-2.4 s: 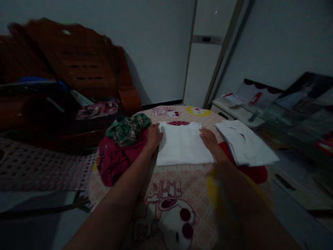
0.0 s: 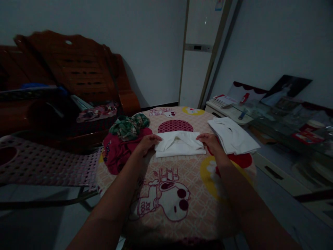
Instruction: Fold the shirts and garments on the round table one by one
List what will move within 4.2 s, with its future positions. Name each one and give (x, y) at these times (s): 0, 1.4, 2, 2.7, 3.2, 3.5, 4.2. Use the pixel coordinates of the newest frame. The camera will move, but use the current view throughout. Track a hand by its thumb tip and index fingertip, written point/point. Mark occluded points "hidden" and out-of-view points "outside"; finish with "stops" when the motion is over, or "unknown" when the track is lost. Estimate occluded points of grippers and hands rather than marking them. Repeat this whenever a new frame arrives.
left hand: (159, 143)/(160, 141) (178, 142)/(182, 137) (180, 144)/(182, 138) (180, 145)/(182, 139) (181, 145)/(183, 138) (180, 146)/(183, 139) (159, 135)/(162, 133)
right hand: (200, 139)/(199, 138) (198, 132)/(199, 135) (194, 136)/(190, 135) (197, 145)/(193, 142) (196, 144)/(193, 144) (188, 138)/(186, 134) (186, 143)/(185, 136)

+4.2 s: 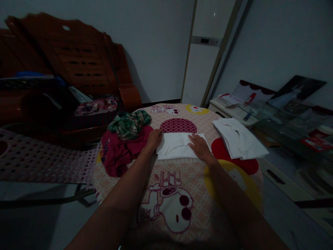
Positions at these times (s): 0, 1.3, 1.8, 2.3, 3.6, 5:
white T-shirt: (182, 146) (182, 146) (182, 146) (183, 145) (237, 137) (237, 137)
green plaid shirt: (129, 125) (129, 125) (129, 125) (129, 125) (129, 125) (170, 132)
left hand: (160, 134)/(164, 132) (160, 138)/(161, 135) (164, 139)/(162, 132) (164, 140)/(166, 141) (193, 134)/(196, 130) (190, 139)/(193, 138)
right hand: (189, 144)/(188, 137) (200, 140)/(201, 139) (200, 140)/(201, 136) (201, 142)/(200, 139) (211, 136)/(209, 134) unknown

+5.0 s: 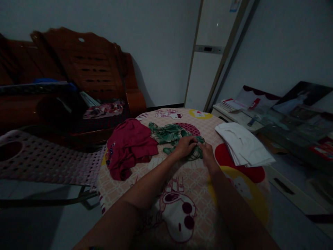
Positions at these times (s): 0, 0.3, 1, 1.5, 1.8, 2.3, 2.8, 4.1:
green plaid shirt: (174, 137) (183, 141) (188, 142) (186, 142) (186, 143) (184, 143) (184, 142) (187, 141)
left hand: (194, 144)/(196, 143) (176, 143)/(179, 136) (169, 132)/(170, 133) (166, 141)/(172, 138) (168, 134)/(169, 136) (171, 131)/(167, 134) (168, 149)/(170, 143) (169, 147)/(172, 141)

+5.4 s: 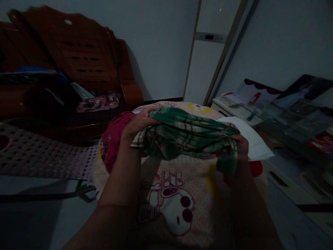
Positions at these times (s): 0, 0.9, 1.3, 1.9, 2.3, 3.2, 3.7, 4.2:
green plaid shirt: (186, 134) (186, 147) (181, 159) (175, 142) (175, 143) (177, 145) (178, 144) (180, 145)
left hand: (166, 119)/(166, 111) (157, 119)/(165, 110) (164, 131)/(161, 133) (156, 123)/(157, 120) (154, 136)/(156, 132) (153, 132)/(154, 127) stops

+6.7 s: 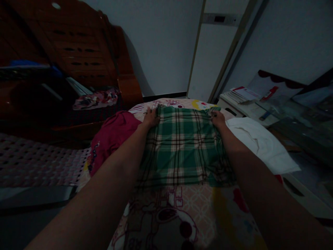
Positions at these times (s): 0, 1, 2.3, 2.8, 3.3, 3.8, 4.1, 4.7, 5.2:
green plaid shirt: (182, 146) (180, 144) (183, 144) (184, 147) (186, 149) (186, 151) (186, 153) (184, 145) (183, 146)
left hand: (158, 117)/(155, 108) (184, 181)/(185, 175) (177, 169)/(182, 169) (184, 179)/(185, 178) (177, 181)/(181, 176) (148, 181)/(154, 182) (150, 182)/(144, 189) (170, 170)/(172, 166) (171, 172)/(174, 167)
right hand: (214, 117)/(213, 112) (238, 167)/(232, 163) (196, 177)/(195, 181) (203, 182)/(204, 186) (206, 183)/(207, 185) (206, 189)/(207, 190) (213, 174)/(211, 176) (216, 169)/(215, 165) (225, 168)/(221, 165)

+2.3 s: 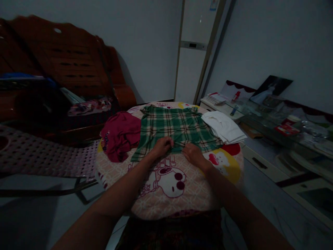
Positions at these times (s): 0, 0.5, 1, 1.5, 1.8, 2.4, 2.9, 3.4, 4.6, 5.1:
left hand: (169, 146)/(173, 146) (175, 152)/(175, 153) (169, 153)/(172, 151) (149, 155)/(153, 156) (151, 153)/(147, 158) (164, 149)/(165, 147) (165, 150)/(167, 147) (165, 146)/(166, 146) (175, 157)/(172, 162) (150, 140)/(151, 141)
right hand: (183, 152)/(183, 155) (188, 151)/(188, 153) (189, 148)/(190, 151) (189, 152)/(190, 154) (193, 143)/(192, 146) (198, 146)/(196, 143) (203, 144)/(200, 143) (204, 145)/(200, 142) (212, 146)/(209, 148) (192, 148)/(189, 148)

